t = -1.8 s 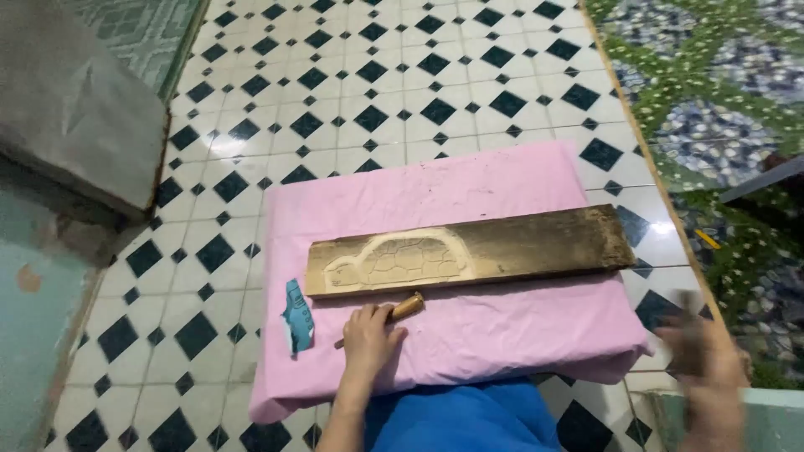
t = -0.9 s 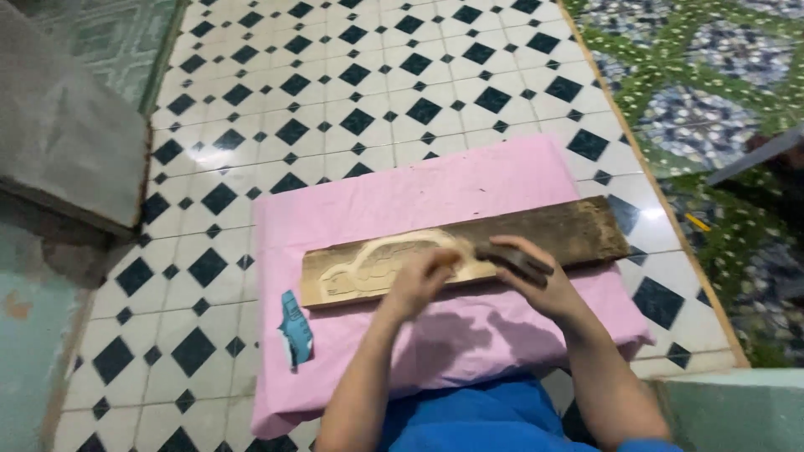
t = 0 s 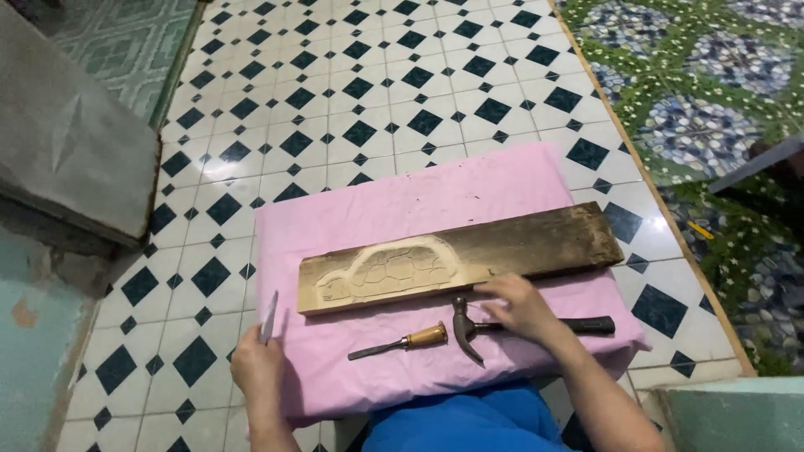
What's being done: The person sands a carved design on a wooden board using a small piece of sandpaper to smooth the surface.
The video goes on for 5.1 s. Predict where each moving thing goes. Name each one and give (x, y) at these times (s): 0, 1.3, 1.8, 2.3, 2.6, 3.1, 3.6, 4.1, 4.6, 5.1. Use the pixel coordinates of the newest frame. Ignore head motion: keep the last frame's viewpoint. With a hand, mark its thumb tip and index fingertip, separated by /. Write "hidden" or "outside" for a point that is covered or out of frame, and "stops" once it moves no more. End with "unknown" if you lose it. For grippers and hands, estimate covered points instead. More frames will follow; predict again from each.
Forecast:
blue sandpaper piece: (269, 319) (292, 281) (293, 280) (417, 251) (403, 256) (407, 253) (408, 244) (409, 262) (405, 254) (405, 268)
left hand: (267, 342)/(263, 329) (306, 289)/(294, 286) (306, 286)/(296, 280) (419, 255)/(410, 263) (391, 275)/(405, 265) (398, 258)/(406, 253) (393, 253)/(408, 244) (401, 267)/(409, 266) (399, 270)/(409, 264) (397, 278)/(410, 273)
right hand: (485, 306)/(478, 288) (590, 210)/(616, 198) (596, 216)/(615, 206) (503, 202)/(513, 180) (502, 209)/(510, 202) (506, 205)/(509, 200) (504, 204)/(508, 204) (508, 203)/(509, 212) stops

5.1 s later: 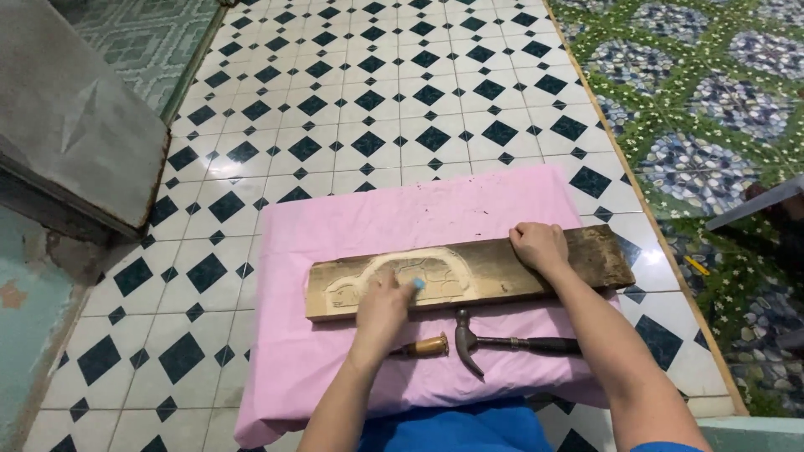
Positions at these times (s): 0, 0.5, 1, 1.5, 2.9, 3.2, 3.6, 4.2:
blue sandpaper piece: (416, 284) (437, 289) (442, 267) (441, 267) (411, 274) (406, 273) (397, 272) (409, 258)
left hand: (405, 293)/(417, 289) (418, 301)/(435, 298) (421, 276)/(436, 274) (429, 279)/(443, 277) (399, 285)/(408, 283) (393, 288)/(403, 281) (383, 287)/(394, 279) (400, 268)/(409, 264)
right hand: (516, 230)/(517, 240) (516, 231)/(518, 242) (454, 260)/(451, 246) (450, 261)/(450, 251) (448, 262)/(445, 257) stops

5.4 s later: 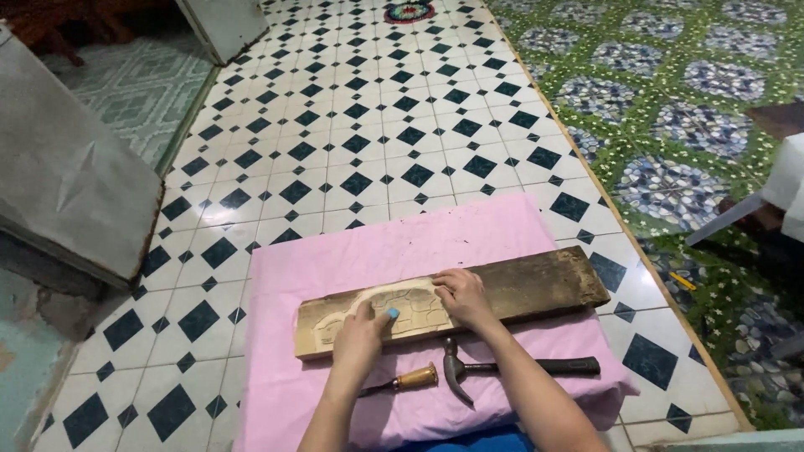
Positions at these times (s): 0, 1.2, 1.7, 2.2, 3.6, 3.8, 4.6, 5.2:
blue sandpaper piece: (391, 313) (371, 316) (396, 322) (369, 332) (404, 297) (414, 308) (387, 306) (400, 297)
left hand: (384, 327)/(391, 314) (362, 327)/(375, 321) (381, 337)/(394, 331) (362, 370)/(365, 337) (393, 310)/(404, 303) (407, 318)/(416, 314) (374, 323)/(389, 311) (396, 321)/(404, 300)

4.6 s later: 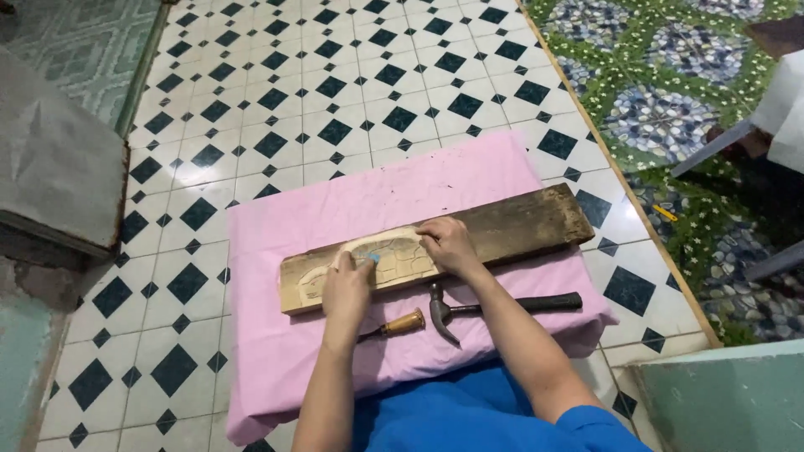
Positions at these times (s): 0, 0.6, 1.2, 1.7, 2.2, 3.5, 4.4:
blue sandpaper piece: (373, 257) (386, 248) (405, 251) (407, 249) (419, 246) (415, 259) (602, 273)
left hand: (361, 276)/(376, 263) (383, 272)/(390, 251) (419, 289)/(391, 251) (441, 290)/(427, 265) (458, 309)/(459, 302) (461, 308)/(457, 309) (245, 304)/(241, 315)
right hand: (423, 238)/(417, 234) (424, 239)/(418, 235) (398, 274)/(400, 247) (417, 267)/(415, 254) (425, 258)/(427, 253) (423, 263)/(424, 267) (597, 268)/(601, 247)

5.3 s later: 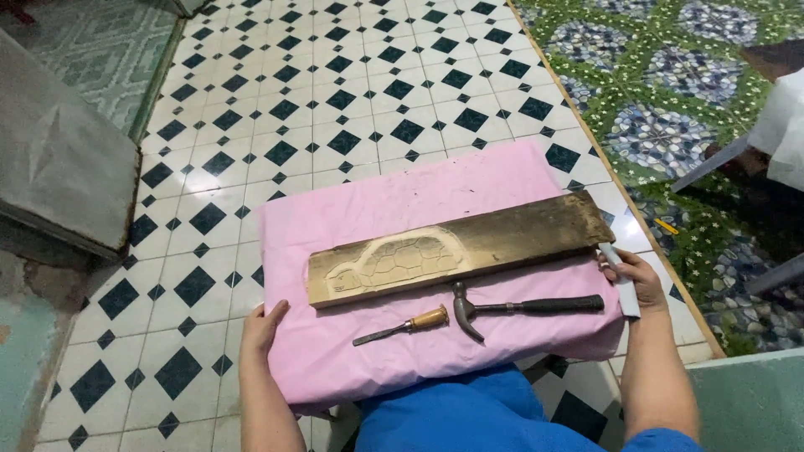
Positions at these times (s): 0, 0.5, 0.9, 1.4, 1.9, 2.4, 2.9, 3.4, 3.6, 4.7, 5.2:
blue sandpaper piece: (622, 281) (637, 276) (376, 277) (362, 267) (358, 266) (362, 263) (376, 253) (375, 252) (377, 252) (394, 263) (401, 254)
left hand: (285, 306)/(279, 307) (291, 300)/(285, 301) (333, 259)/(315, 245) (342, 277)/(336, 272) (423, 313)/(422, 308) (458, 321)/(456, 320) (394, 287)/(376, 270) (381, 297)/(359, 271) stops
right hand: (618, 268)/(608, 247) (629, 263)/(626, 245) (383, 290)/(376, 282) (364, 281)/(373, 272) (365, 274)/(366, 272) (370, 273)/(372, 272) (384, 255)/(385, 256) (381, 249)/(380, 254) (382, 254)/(382, 258) (396, 272)/(400, 268) (405, 260)/(407, 259)

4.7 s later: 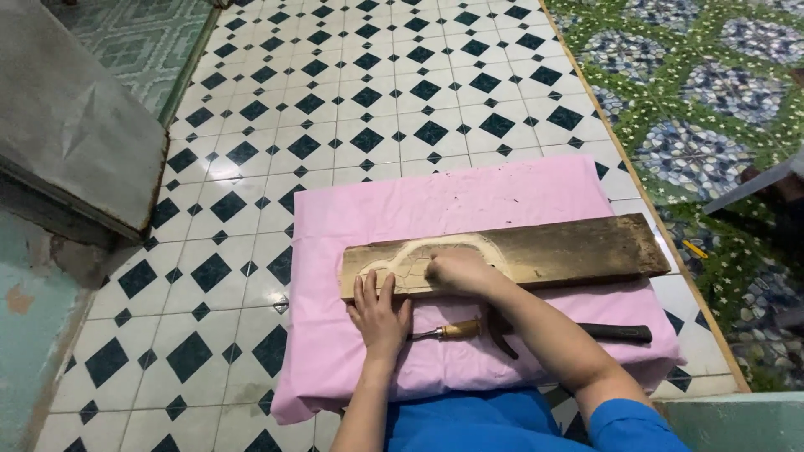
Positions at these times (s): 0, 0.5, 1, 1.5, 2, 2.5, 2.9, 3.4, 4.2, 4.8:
right hand: (431, 282)/(435, 278) (441, 270)/(443, 269) (434, 270)/(437, 270) (429, 283)/(433, 284) (407, 290)/(412, 284) (406, 292)/(417, 288) (440, 288)/(449, 283) (448, 272)/(455, 274) (459, 273)/(462, 275) (459, 283)/(462, 288)

